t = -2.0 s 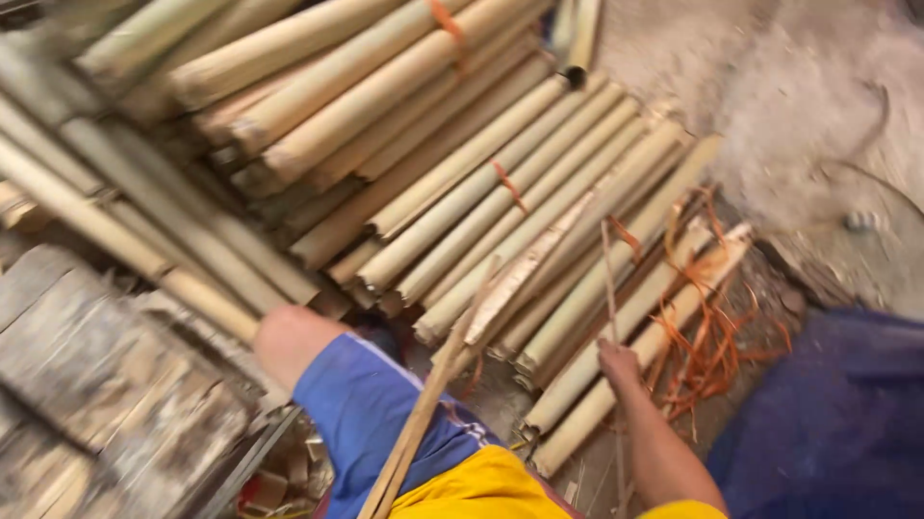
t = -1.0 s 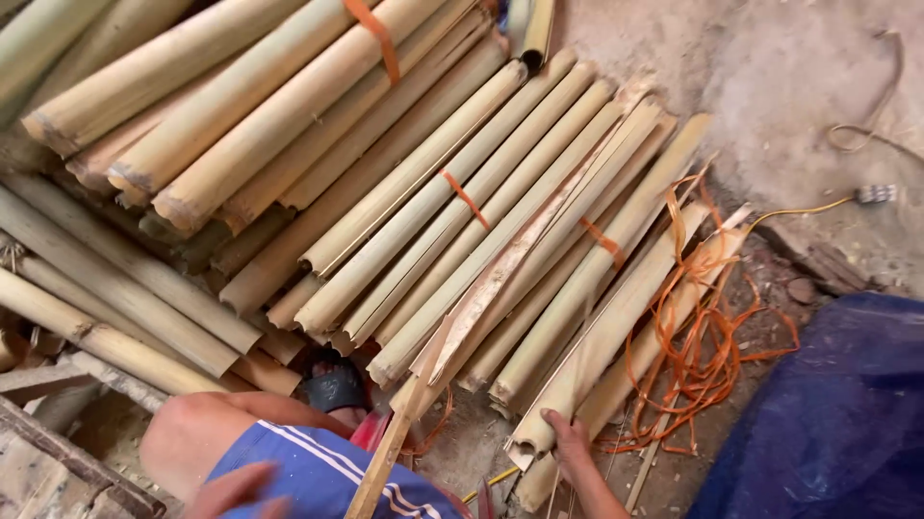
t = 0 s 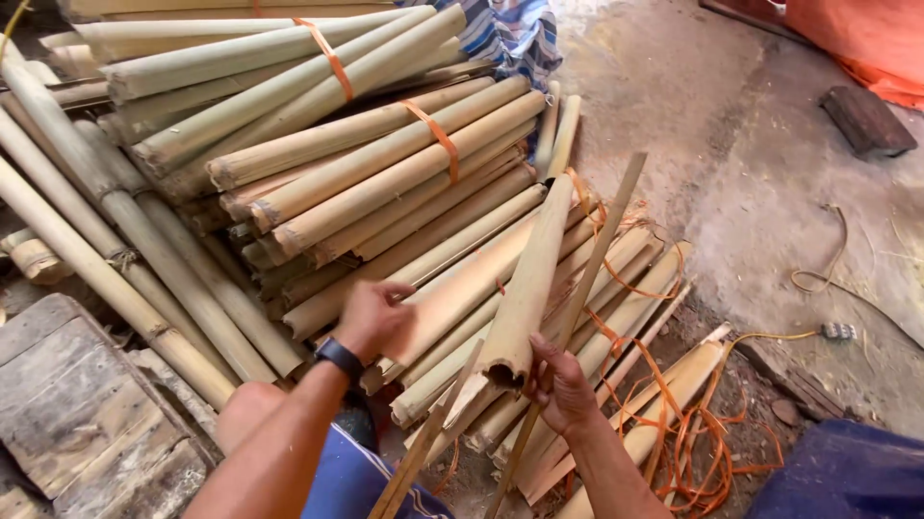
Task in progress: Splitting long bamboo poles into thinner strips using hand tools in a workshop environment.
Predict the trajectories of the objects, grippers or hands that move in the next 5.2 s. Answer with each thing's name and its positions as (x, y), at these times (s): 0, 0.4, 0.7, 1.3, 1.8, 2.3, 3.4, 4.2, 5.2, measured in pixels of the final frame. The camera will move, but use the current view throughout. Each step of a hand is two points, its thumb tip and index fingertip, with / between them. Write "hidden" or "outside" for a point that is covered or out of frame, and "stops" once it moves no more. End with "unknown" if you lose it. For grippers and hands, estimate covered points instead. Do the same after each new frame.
thin bamboo measuring stick: (569, 329) (470, 292) (413, 375) (291, 376) (308, 516) (262, 431) outside (241, 448) (251, 348)
cracked bamboo tube: (531, 281) (470, 274) (374, 359) (261, 438) (298, 361) (309, 412) (332, 388) (299, 412) (335, 312)
half-split bamboo slat with pale inside: (469, 281) (423, 294) (423, 294) (423, 294) (423, 294) (423, 294) (423, 294) (423, 294) hidden
left hand: (418, 315)/(416, 297) (429, 370)/(425, 362) outside/(210, 456) outside outside outside outside outside (183, 456)/(135, 434)
right hand: (537, 337)/(526, 357) (462, 346)/(476, 327) (424, 377)/(414, 364) (243, 453)/(214, 450) outside (226, 480)/(203, 479) outside (234, 459)/(216, 465) (295, 370)/(278, 320)

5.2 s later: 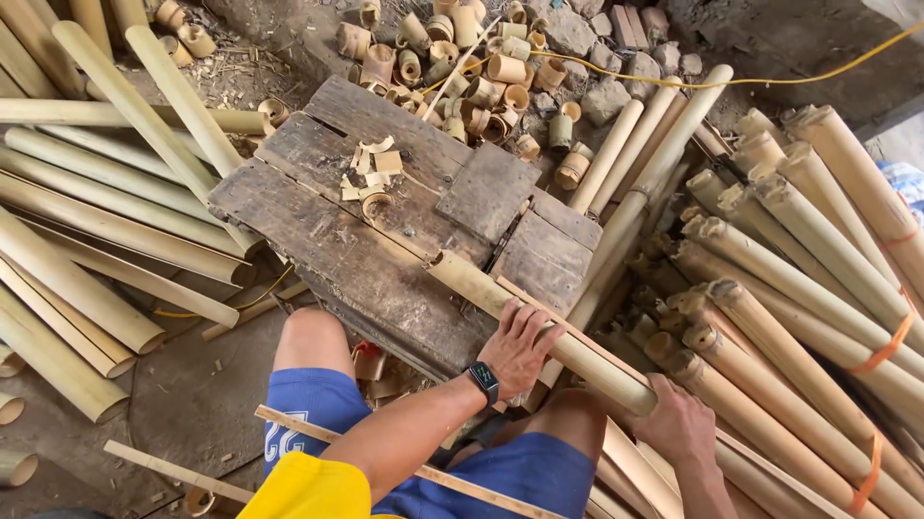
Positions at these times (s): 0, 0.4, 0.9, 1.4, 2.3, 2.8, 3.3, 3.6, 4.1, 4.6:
thin bamboo measuring stick: (642, 381) (644, 362) (659, 369) (662, 361) (707, 372) (711, 360) (716, 347) (719, 337) (677, 391) (718, 329)
cracked bamboo tube: (621, 386) (624, 366) (616, 362) (608, 358) (627, 347) (629, 353) (644, 360) (618, 386) (561, 169) (564, 194)
short bamboo ring offcut: hidden hidden hidden hidden hidden (457, 257) (363, 226) stops
left hand: (539, 353)/(561, 323) (548, 332)/(566, 306) (560, 349)/(572, 312) (547, 342)/(566, 308) (564, 334)/(577, 290) (564, 335)/(579, 294) (561, 345)/(565, 301) (542, 362)/(544, 326) (603, 264)/(622, 229) (619, 303)/(631, 261)
right hand: (619, 412)/(652, 379) (630, 399)/(665, 369) (650, 416)/(690, 379) (656, 408)/(702, 383) (686, 368)/(702, 377) (686, 363)/(711, 396) (682, 355)/(701, 387) (738, 398)/(741, 405) (628, 472)/(691, 404) (660, 443)/(657, 416)

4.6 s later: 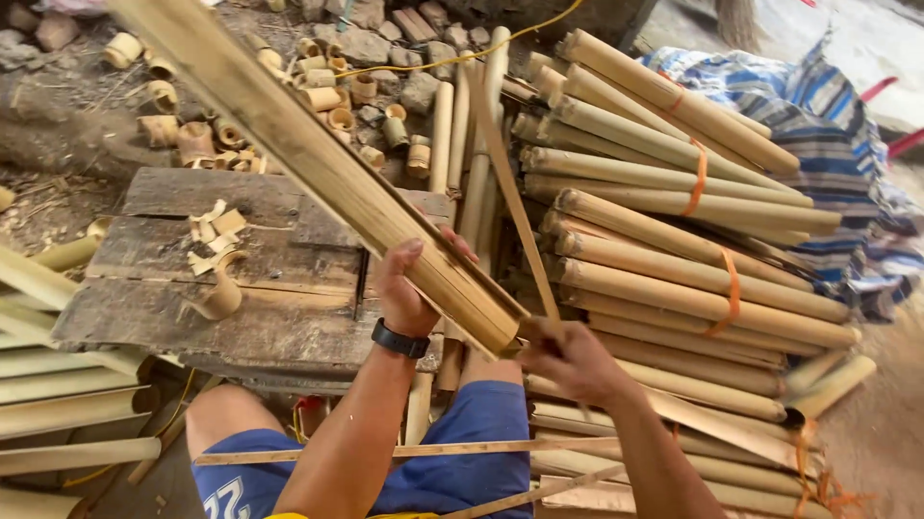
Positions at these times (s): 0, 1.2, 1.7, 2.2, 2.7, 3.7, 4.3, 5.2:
thin bamboo measuring stick: (523, 231) (475, 337) (426, 326) (425, 342) (507, 318) (518, 304) hidden hidden
cracked bamboo tube: (332, 180) (404, 339) (397, 339) (384, 352) (482, 328) (496, 315) (500, 313) (497, 300)
left hand: (420, 245)/(425, 209) (305, 311)/(323, 309) (328, 350)/(311, 323) (301, 331)/(296, 324) (377, 301)/(380, 312) (446, 334)/(439, 286) (455, 334)/(450, 293) (447, 317)/(441, 284)
right hand: (523, 340)/(516, 321) (493, 355)/(486, 331) (453, 349)/(445, 333) (446, 357)/(439, 344) (517, 345)/(511, 312) (529, 338)/(533, 303) (541, 345)/(558, 302) (542, 315)/(568, 298)

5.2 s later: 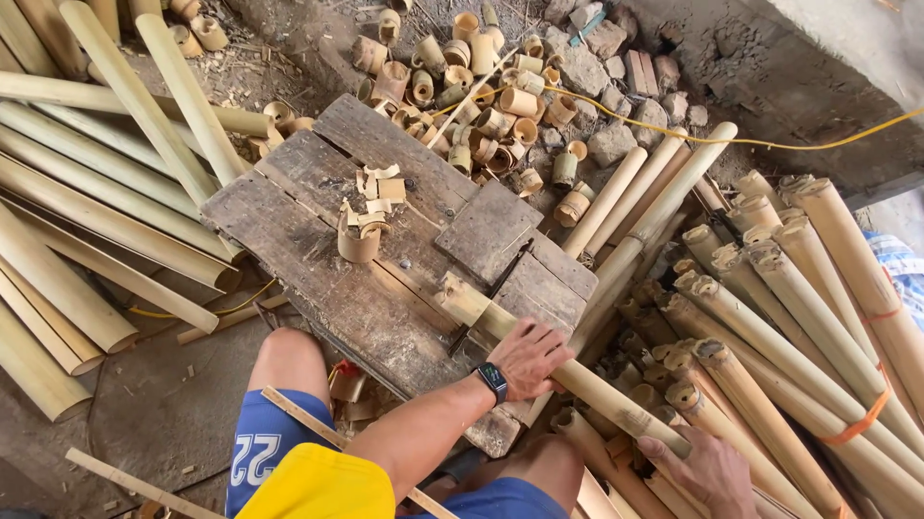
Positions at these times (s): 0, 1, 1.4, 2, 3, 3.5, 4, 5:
cracked bamboo tube: (606, 401) (631, 398) (621, 417) outside outside outside outside outside
short bamboo node offcut: hidden (474, 274) (456, 284) (439, 382) outside outside hidden hidden
left hand: (550, 388)/(566, 355) (557, 374)/(561, 321) (546, 399)/(571, 328) (437, 402)/(452, 350) outside (659, 517)/(693, 498) (587, 495)/(622, 452) outside
right hand: (643, 446)/(672, 439) (659, 397)/(668, 424) (655, 414)/(667, 436) outside/(648, 502) outside outside outside outside

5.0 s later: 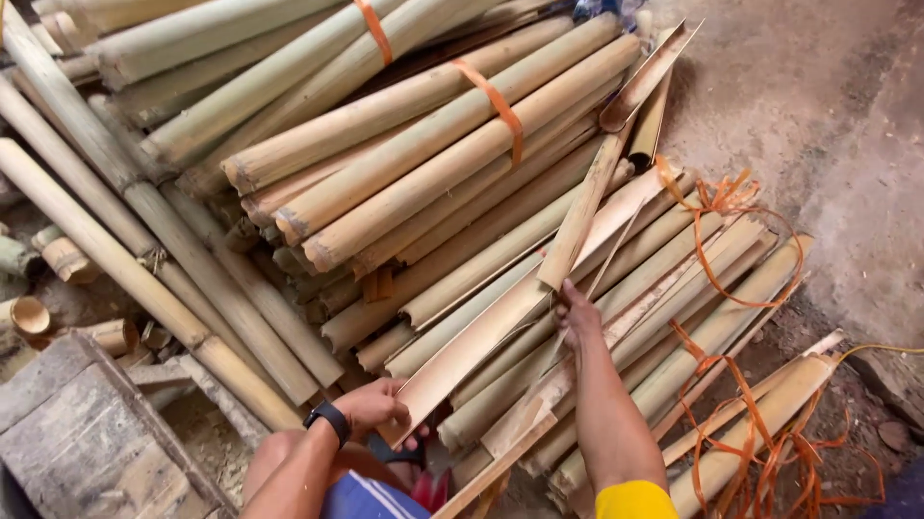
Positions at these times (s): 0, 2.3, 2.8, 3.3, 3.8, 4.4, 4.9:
thin bamboo measuring stick: (585, 296) hidden (657, 417) outside (644, 492) outside outside
half-split bamboo slat with pale inside: (520, 307) hidden hidden (415, 345) (354, 346) outside outside
split bamboo piece with brownish inside: (707, 382) (707, 382) (732, 384) (761, 404) (785, 353) (366, 415) (366, 415)
right hand: (567, 280)/(562, 290) (595, 459)/(606, 484) (594, 454)/(612, 479) (714, 458)/(687, 440) (639, 431)/(637, 431) outside/(414, 501) outside

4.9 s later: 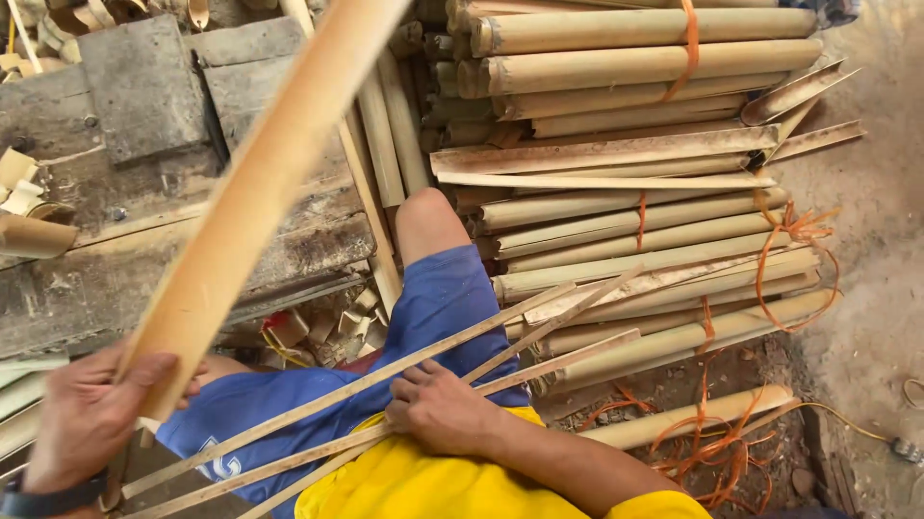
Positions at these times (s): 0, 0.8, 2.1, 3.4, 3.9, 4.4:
thin bamboo measuring stick: (397, 421) (470, 391) (469, 141) (444, 269) (443, 251) (491, 182)
half-split bamboo slat with pale inside: (267, 173) (391, 202) (437, 267) (413, 282) (426, 270) (451, 205)
left hand: (156, 359)/(173, 340) (261, 371)/(265, 344) (229, 380)/(244, 347) (182, 406)/(177, 381) (185, 321)/(171, 300) (342, 245)/(343, 218)
right hand: (401, 430)/(403, 417) (371, 464)/(365, 434) (538, 197)/(536, 173) (460, 261)/(453, 242) (527, 255)/(501, 223) (558, 196)/(534, 161)

